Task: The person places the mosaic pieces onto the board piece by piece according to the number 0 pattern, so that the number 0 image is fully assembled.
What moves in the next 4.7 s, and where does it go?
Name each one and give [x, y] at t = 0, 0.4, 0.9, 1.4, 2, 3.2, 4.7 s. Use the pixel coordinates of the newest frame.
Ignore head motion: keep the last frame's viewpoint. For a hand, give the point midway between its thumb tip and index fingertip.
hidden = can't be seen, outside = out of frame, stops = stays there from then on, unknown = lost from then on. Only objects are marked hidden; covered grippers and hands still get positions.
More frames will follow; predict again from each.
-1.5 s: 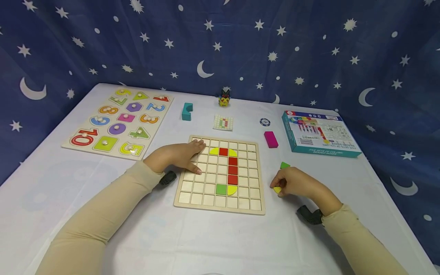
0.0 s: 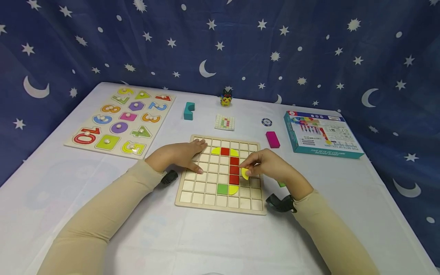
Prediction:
yellow quarter-circle tile: [245, 174] [221, 182] [213, 186] stops
green square tile: [282, 183] [282, 183] [282, 183] [282, 183] hidden [280, 179] [219, 157]
right hand: [243, 171] [219, 179] [210, 184] [210, 186] [230, 176] [277, 181] [218, 155]

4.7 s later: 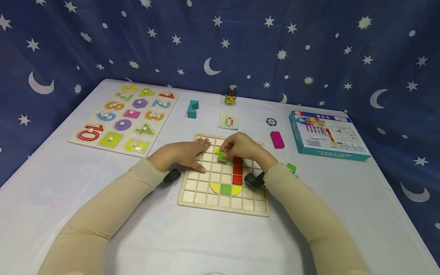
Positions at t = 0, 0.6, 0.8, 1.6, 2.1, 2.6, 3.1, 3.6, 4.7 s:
green square tile: [291, 168] [291, 168] [291, 168] [291, 168] [290, 167] [283, 169] [267, 159] [233, 160] [217, 167]
right hand: [221, 154] [215, 156] [217, 156] [281, 164] [286, 168] [283, 167] [268, 156] [235, 157] [216, 165]

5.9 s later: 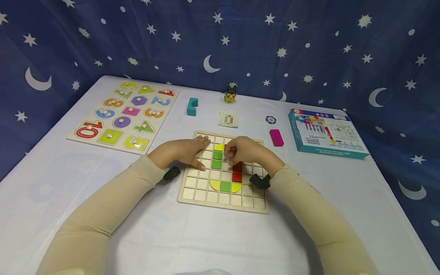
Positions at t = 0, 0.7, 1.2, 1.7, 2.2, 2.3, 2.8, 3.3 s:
green square tile: [294, 177] [294, 177] [293, 176] [282, 171] [261, 163] [255, 162] [225, 167] [216, 173]
right hand: [227, 161] [286, 173] [289, 177] [281, 170] [261, 160] [256, 159] [225, 165] [214, 170]

